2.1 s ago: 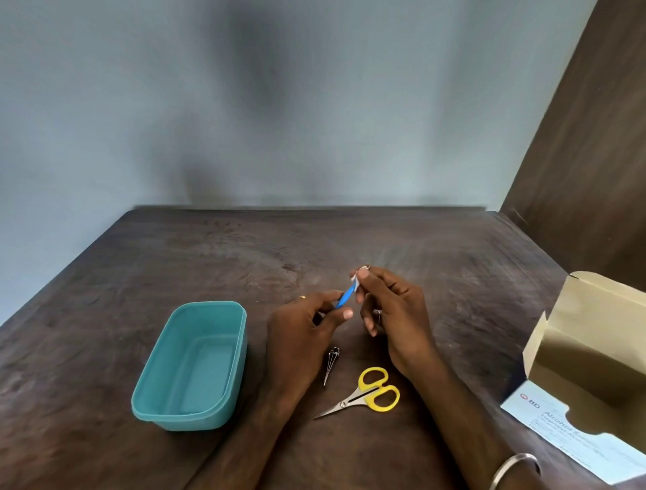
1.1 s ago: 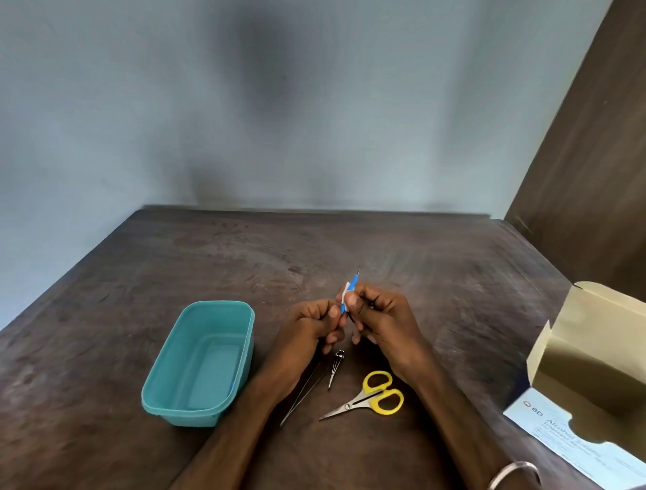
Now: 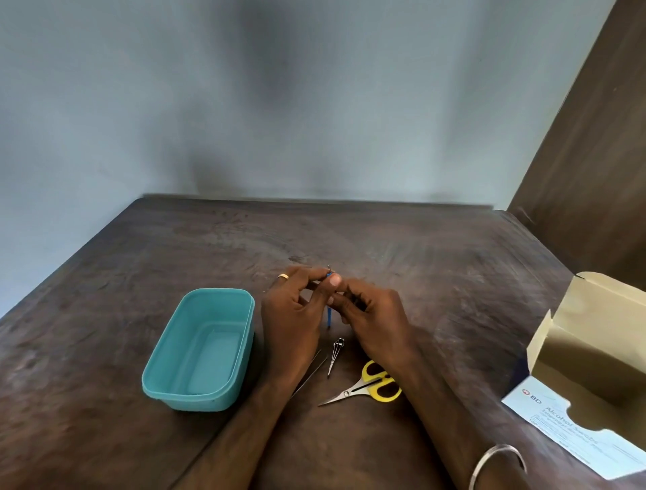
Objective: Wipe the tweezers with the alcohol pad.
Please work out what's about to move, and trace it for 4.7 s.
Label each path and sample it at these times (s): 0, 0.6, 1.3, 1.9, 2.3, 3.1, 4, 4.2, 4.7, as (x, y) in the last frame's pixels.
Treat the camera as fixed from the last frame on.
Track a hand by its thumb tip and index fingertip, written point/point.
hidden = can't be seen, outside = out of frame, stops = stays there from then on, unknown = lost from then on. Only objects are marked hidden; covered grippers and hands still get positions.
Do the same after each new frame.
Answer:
blue-handled needle tool: (329, 303) (319, 293) (318, 284) (314, 279) (312, 280) (337, 278) (352, 292) stops
white alcohol pad: (333, 296) (323, 311) (326, 303) (327, 300) (328, 301) (363, 268) (364, 278) stops
left hand: (333, 274)/(332, 273) (314, 272)/(322, 273) (312, 283)/(321, 271) (318, 281)/(314, 265) (305, 287)/(316, 263) (324, 293)/(343, 271) (334, 298)/(351, 279) stops
right hand: (328, 294)/(320, 291) (322, 312)/(318, 309) (323, 308)/(321, 303) (323, 305)/(326, 308) (324, 307)/(326, 309) (363, 273)/(358, 270) (362, 283)/(359, 276) stops

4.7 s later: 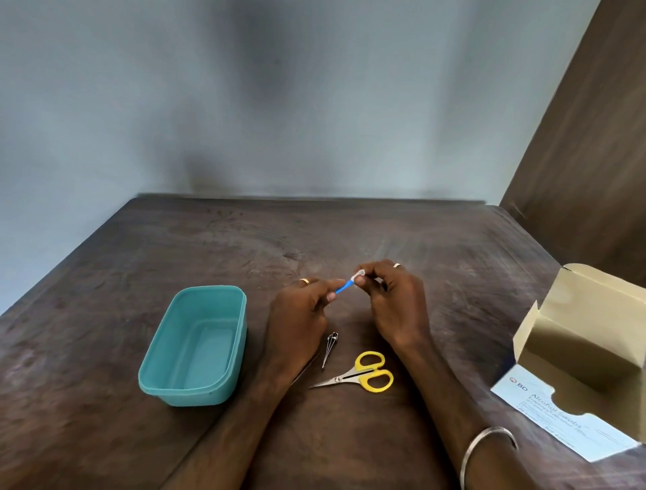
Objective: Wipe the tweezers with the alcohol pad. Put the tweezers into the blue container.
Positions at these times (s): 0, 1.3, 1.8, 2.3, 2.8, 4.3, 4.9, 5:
blue-handled needle tool: (345, 287) (346, 285) (347, 275) (312, 269) (265, 260) hidden hidden hidden
white alcohol pad: (358, 275) (358, 263) (345, 274) (345, 273) (345, 272) (345, 284) (354, 276) (358, 272)
metal tweezers: (301, 374) (301, 374) (301, 374) (301, 374) (301, 374) hidden (326, 294) (329, 289)
left hand: (326, 293)/(343, 277) (340, 299)/(347, 290) (332, 293)/(340, 288) (340, 269)/(345, 263) (266, 220)/(265, 214) (314, 359)/(292, 352) (325, 297)/(326, 289) (327, 291)/(330, 281)
right hand: (358, 279)/(354, 275) (358, 265)/(352, 269) (346, 274)/(340, 283) (334, 284)/(329, 287) (346, 273)/(345, 272) (344, 282)/(345, 281) (358, 275)/(352, 268) (360, 273)/(356, 261)

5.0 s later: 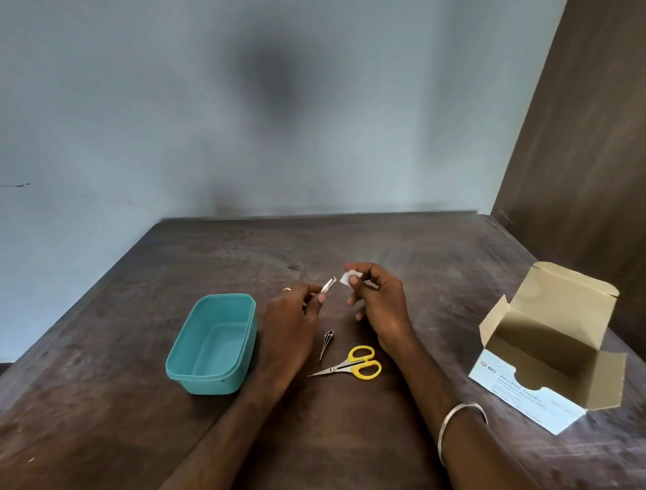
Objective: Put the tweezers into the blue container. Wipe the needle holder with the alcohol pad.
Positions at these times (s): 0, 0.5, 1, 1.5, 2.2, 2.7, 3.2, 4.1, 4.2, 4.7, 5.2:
white alcohol pad: (349, 277) (355, 274) (346, 279) (352, 278) (339, 292) (339, 286) (340, 281) (356, 269) (360, 268) (345, 277) (336, 287)
metal tweezers: (323, 291) (324, 286) (328, 287) (326, 287) (326, 293) (329, 290) (326, 290) (335, 285) stops
left hand: (321, 293)/(323, 285) (323, 291)/(327, 278) (324, 294)/(329, 279) (323, 294)/(328, 280) (326, 295)/(329, 281) (326, 295)/(329, 282) (322, 292)/(330, 281) (330, 291)/(334, 282) (328, 294)/(337, 292) (320, 300)/(329, 303) (322, 298)/(330, 300)
right hand: (351, 278)/(347, 267) (355, 276)/(357, 257) (347, 281)/(361, 248) (356, 276)/(369, 243) (346, 290)/(347, 249) (336, 289)/(353, 249) (331, 286)/(343, 274) (349, 271)/(349, 273) (354, 269)/(353, 272) (340, 279)/(341, 283) (329, 288)/(331, 297)

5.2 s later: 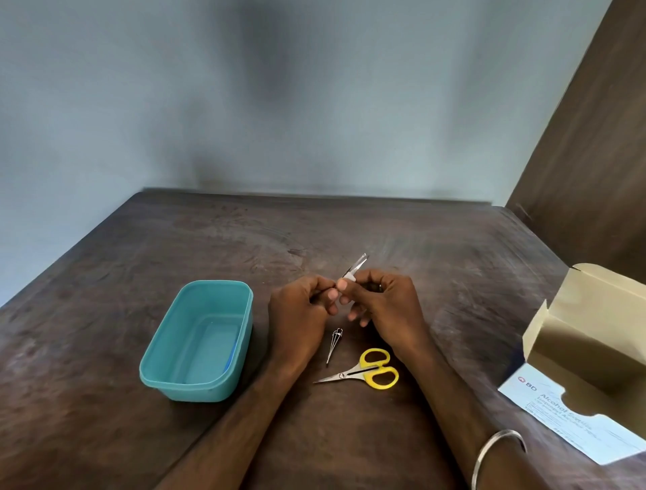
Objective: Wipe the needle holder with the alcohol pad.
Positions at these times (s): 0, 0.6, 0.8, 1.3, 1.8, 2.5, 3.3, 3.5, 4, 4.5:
white alcohol pad: (348, 279) (350, 281) (356, 278) (376, 266) (360, 275) (342, 280) (339, 274) (340, 277) (348, 281) (349, 277)
left hand: (330, 291)/(341, 293) (330, 300)/(344, 289) (331, 297)/(341, 290) (329, 298)/(343, 292) (325, 297)/(339, 291) (333, 286)/(343, 271) (329, 279)/(339, 283) (331, 282)/(342, 292) (335, 280)/(335, 269) (340, 289)/(349, 270)
right hand: (340, 280)/(342, 290) (341, 283)/(345, 291) (348, 279)/(351, 286) (368, 265)/(366, 274) (350, 274)/(355, 287) (349, 275)/(341, 289) (338, 280)/(344, 278) (337, 285)/(334, 254) (342, 284)/(346, 286) (344, 282)/(346, 280)

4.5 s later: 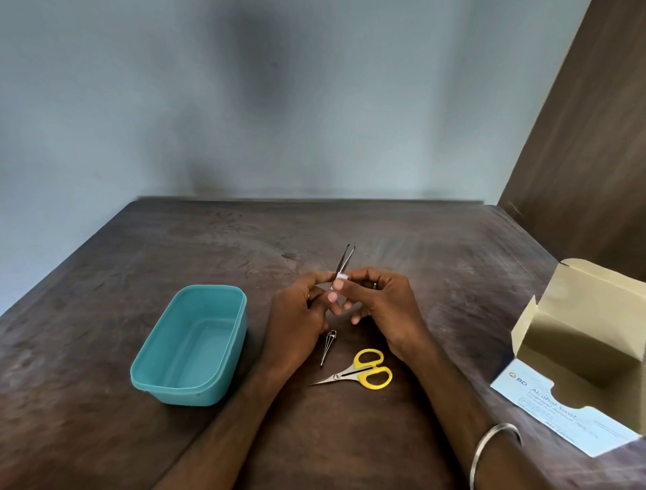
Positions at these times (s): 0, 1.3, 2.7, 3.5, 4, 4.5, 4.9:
white alcohol pad: (341, 279) (356, 271) (362, 267) (337, 287) (338, 279) (346, 277) (336, 282)
metal tweezers: (341, 269) (346, 284) (346, 286) (342, 278) (340, 271) (320, 269) (321, 272)
left hand: (332, 291)/(341, 272) (331, 299)/(342, 285) (328, 300)/(342, 288) (325, 297)/(337, 285) (331, 290)/(338, 275) (325, 282)/(325, 277) (333, 286)/(333, 281)
right hand: (336, 284)/(339, 282) (354, 269)/(355, 274) (360, 265)/(360, 272) (333, 287)/(340, 295) (339, 280)/(339, 286) (348, 283)/(356, 277) (338, 281)/(337, 278)

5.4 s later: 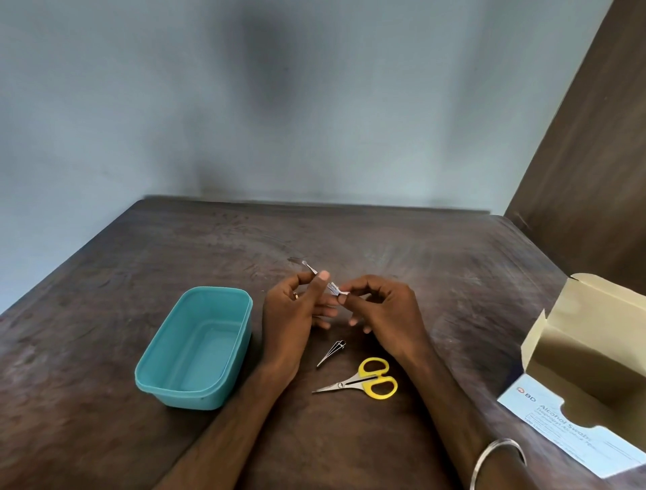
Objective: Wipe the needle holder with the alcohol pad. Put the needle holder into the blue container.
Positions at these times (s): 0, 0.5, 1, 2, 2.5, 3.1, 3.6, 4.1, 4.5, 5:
white alcohol pad: (337, 290) (337, 299) (331, 304) (332, 303) (331, 304) (342, 297) stops
metal tweezers: (319, 276) (325, 280) (320, 283) (314, 280) (316, 283) (318, 278) (306, 266) hidden hidden hidden
left hand: (324, 272)/(324, 277) (331, 281)/(329, 280) (320, 280)/(321, 277) (312, 280)/(313, 271) (311, 284)/(322, 274) (318, 278)/(321, 260) (304, 258)/(300, 242) (212, 331)/(212, 321) (214, 337)/(216, 330) (309, 308)/(297, 301)
right hand: (343, 295)/(341, 290) (339, 297)/(341, 292) (332, 302)/(331, 304) (334, 302)/(333, 305) (333, 303)/(332, 306) (344, 291)/(340, 297) (346, 295)/(343, 291) (344, 299)/(350, 289) (341, 299)/(343, 296) (342, 299)/(346, 300)

